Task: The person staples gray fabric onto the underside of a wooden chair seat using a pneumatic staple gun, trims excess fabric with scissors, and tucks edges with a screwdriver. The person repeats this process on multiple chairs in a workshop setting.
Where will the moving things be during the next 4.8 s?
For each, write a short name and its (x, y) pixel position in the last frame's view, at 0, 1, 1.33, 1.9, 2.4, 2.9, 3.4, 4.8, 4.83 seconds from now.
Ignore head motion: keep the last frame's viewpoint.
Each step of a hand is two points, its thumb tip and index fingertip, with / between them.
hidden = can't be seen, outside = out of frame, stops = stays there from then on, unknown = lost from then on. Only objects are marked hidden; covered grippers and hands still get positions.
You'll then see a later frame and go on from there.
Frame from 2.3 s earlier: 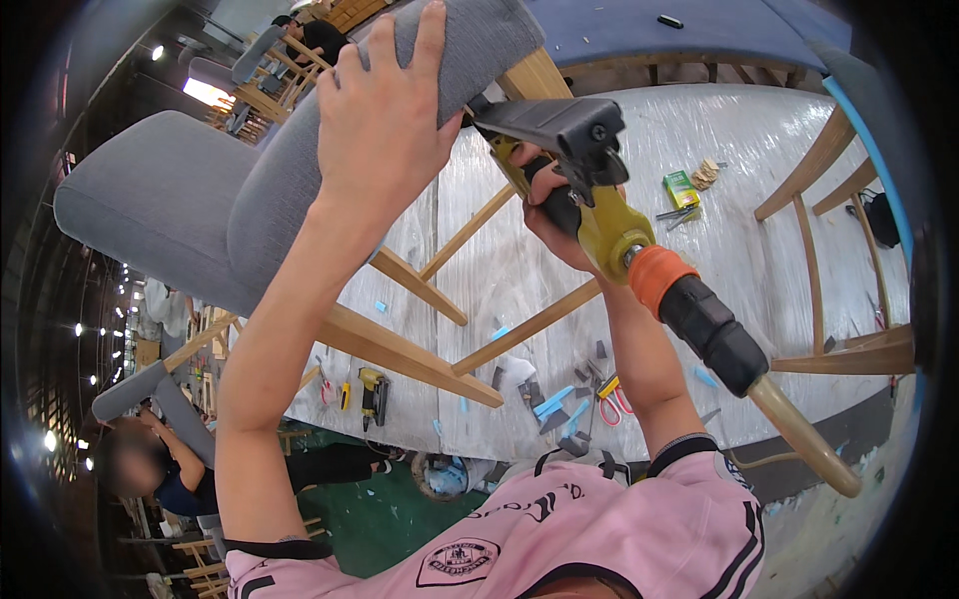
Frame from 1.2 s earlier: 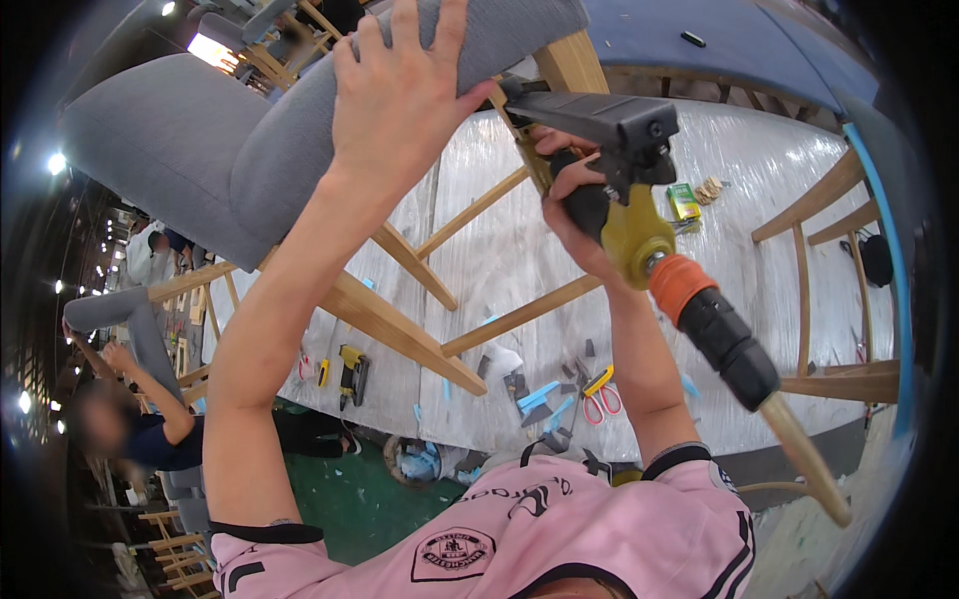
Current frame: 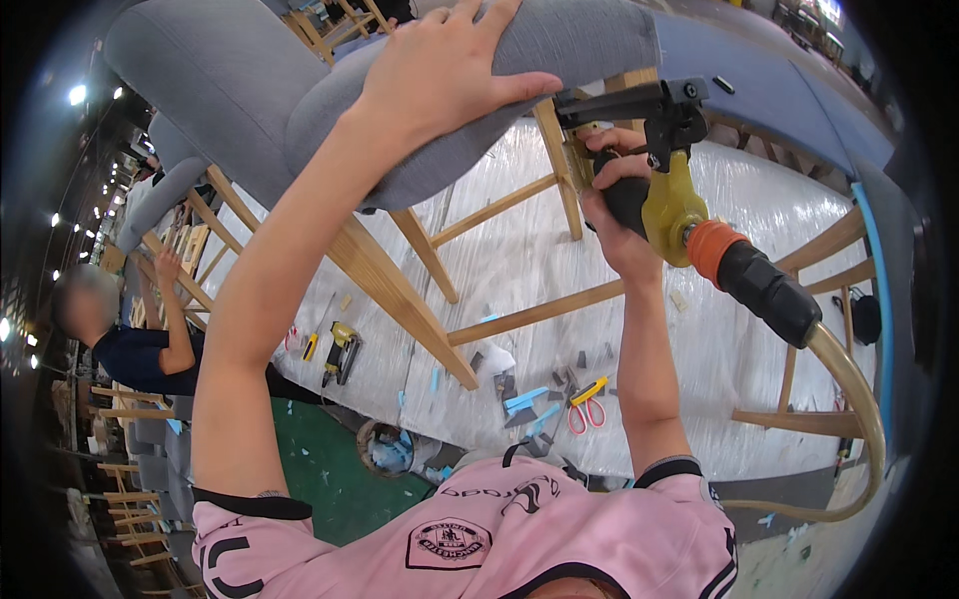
gray upholstered wooden chair: (382, 142) (382, 135) (388, 141) (356, 134) (363, 133) (366, 129) (384, 147) (372, 157) (372, 159)
yellow pneumatic staple gun with hose: (647, 172) (601, 239) (623, 195) (610, 223) (601, 243) (587, 231) (576, 164) (543, 192) (542, 189)
left hand: (543, 87)/outside (508, 106)/(559, 36) (507, 15)/outside (507, 108)/(501, 8) (499, 122)/(536, 29) (481, 103)/(519, 31) (466, 94)/(423, 6) (425, 111)/(391, 22) (426, 116)/(393, 24)
right hand: (587, 189)/(597, 178) (552, 243)/(573, 229) (564, 215)/(574, 202) (543, 212)/(552, 186) (532, 246)/(546, 219) (527, 236)/(535, 215) (508, 198)/(516, 184) (485, 221)/(487, 212) (485, 219)/(486, 210)

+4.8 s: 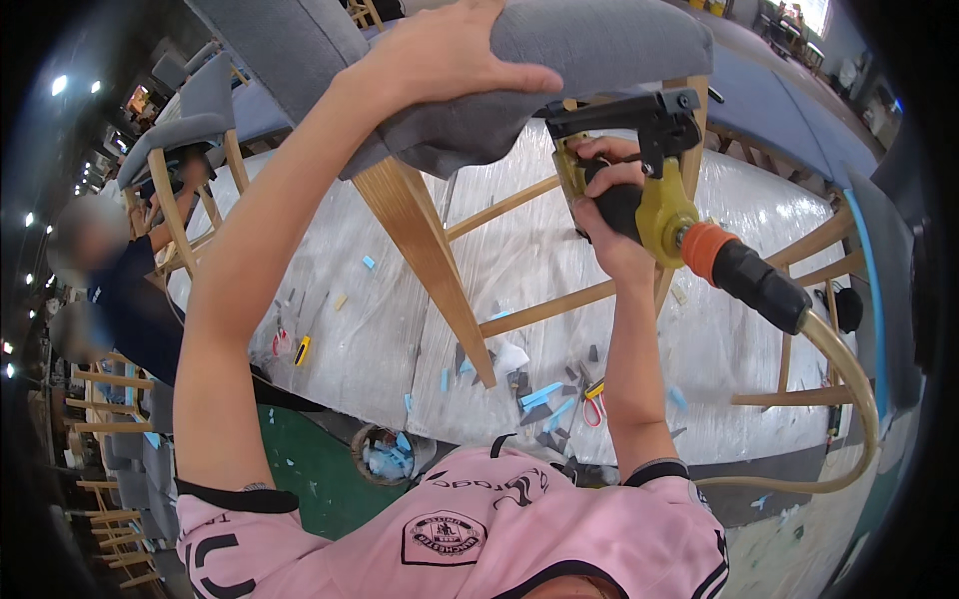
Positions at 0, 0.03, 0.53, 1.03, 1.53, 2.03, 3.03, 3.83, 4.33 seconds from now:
gray upholstered wooden chair: (457, 120) (458, 122) (516, 99) (539, 91) (488, 104) (510, 105) (491, 104) (510, 109) (509, 115)
yellow pneumatic staple gun with hose: (644, 177) (640, 172) (625, 205) (611, 219) (612, 184) (584, 233) (581, 251) (555, 247) (547, 259)
left hand: (534, 81)/outside (534, 87)/outside (520, 96)/(541, 3) (512, 85)/(559, 26) (506, 94)/outside (488, 89)/(528, 13) (477, 124)/(483, 16) (468, 131)/(526, 38) (446, 119)/(522, 42)
right hand: (579, 199)/(591, 189) (578, 198)/(589, 188) (563, 206)/(572, 188) (554, 224)/(560, 188) (558, 204)/(566, 185) (536, 221)/(542, 191) (531, 244)/(539, 218) (517, 240)/(514, 216) (502, 252)/(507, 221)

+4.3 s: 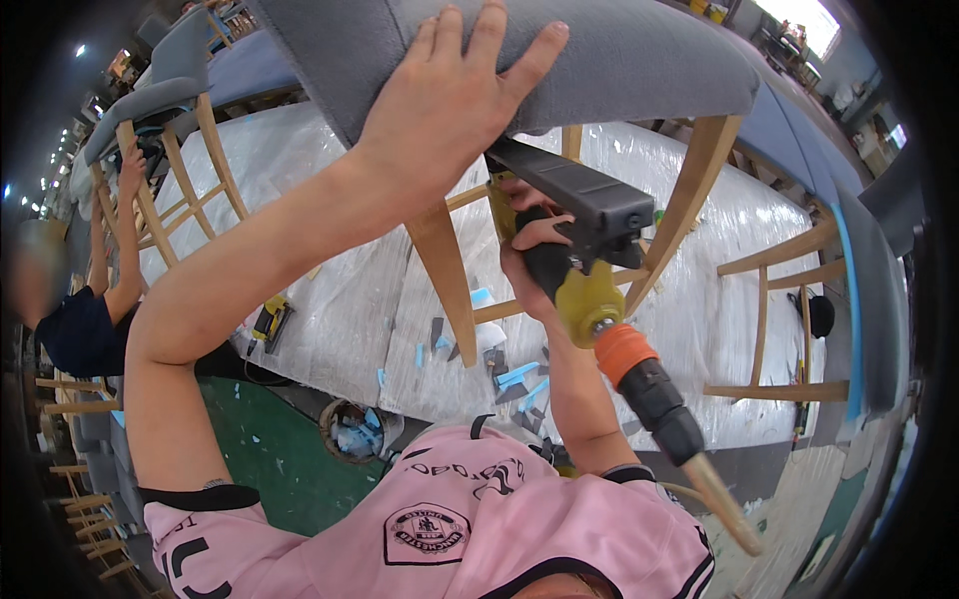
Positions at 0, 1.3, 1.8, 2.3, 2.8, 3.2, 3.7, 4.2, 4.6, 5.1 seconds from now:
gray upholstered wooden chair: (539, 102) (511, 96) (525, 71) (510, 130) (472, 170) (476, 174) (466, 138) (475, 117) (556, 109) (641, 126)
yellow pneumatic staple gun with hose: (572, 252) (609, 381) (574, 404) stops
right hand: (509, 238)/(517, 208) (603, 375)/(615, 367) (555, 406)/(550, 409) (604, 186)/(610, 128) (514, 212)/(518, 93) (504, 179)/(528, 52) (516, 159)/(502, 67) (507, 89)/(497, 36) (711, 60)/(711, 53) (717, 189)/(724, 126)

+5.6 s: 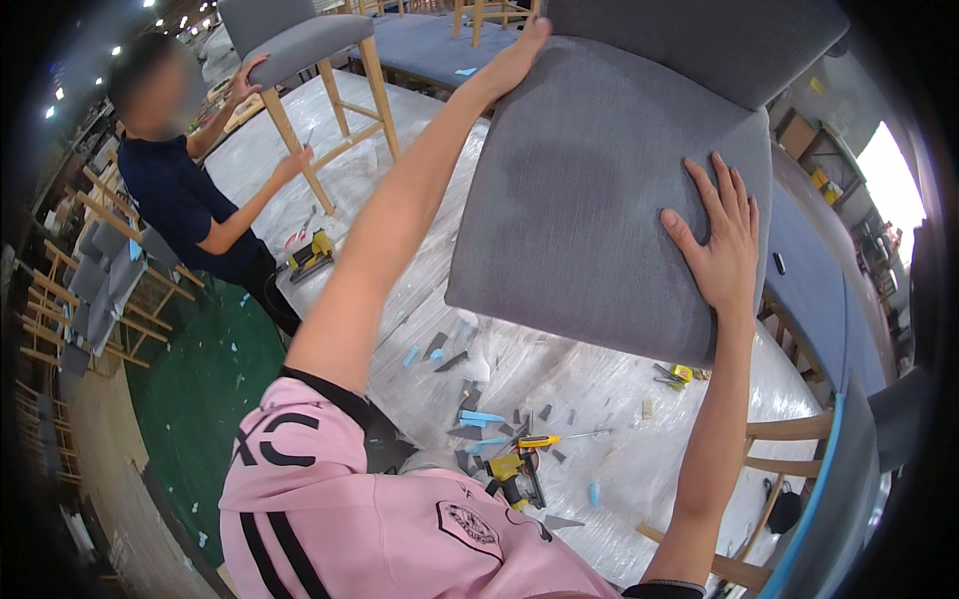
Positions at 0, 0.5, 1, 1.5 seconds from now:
gray upholstered wooden chair: (622, 187) (625, 174) (557, 138) (666, 203)
left hand: (544, 19)/(529, 15) (524, 296)/(465, 215) (479, 199)/(446, 139) (599, 75)/(573, 77)
right hand: (657, 219)/(692, 167) (744, 216)/(758, 194) (710, 233)/(691, 218) (728, 272)/(742, 267)

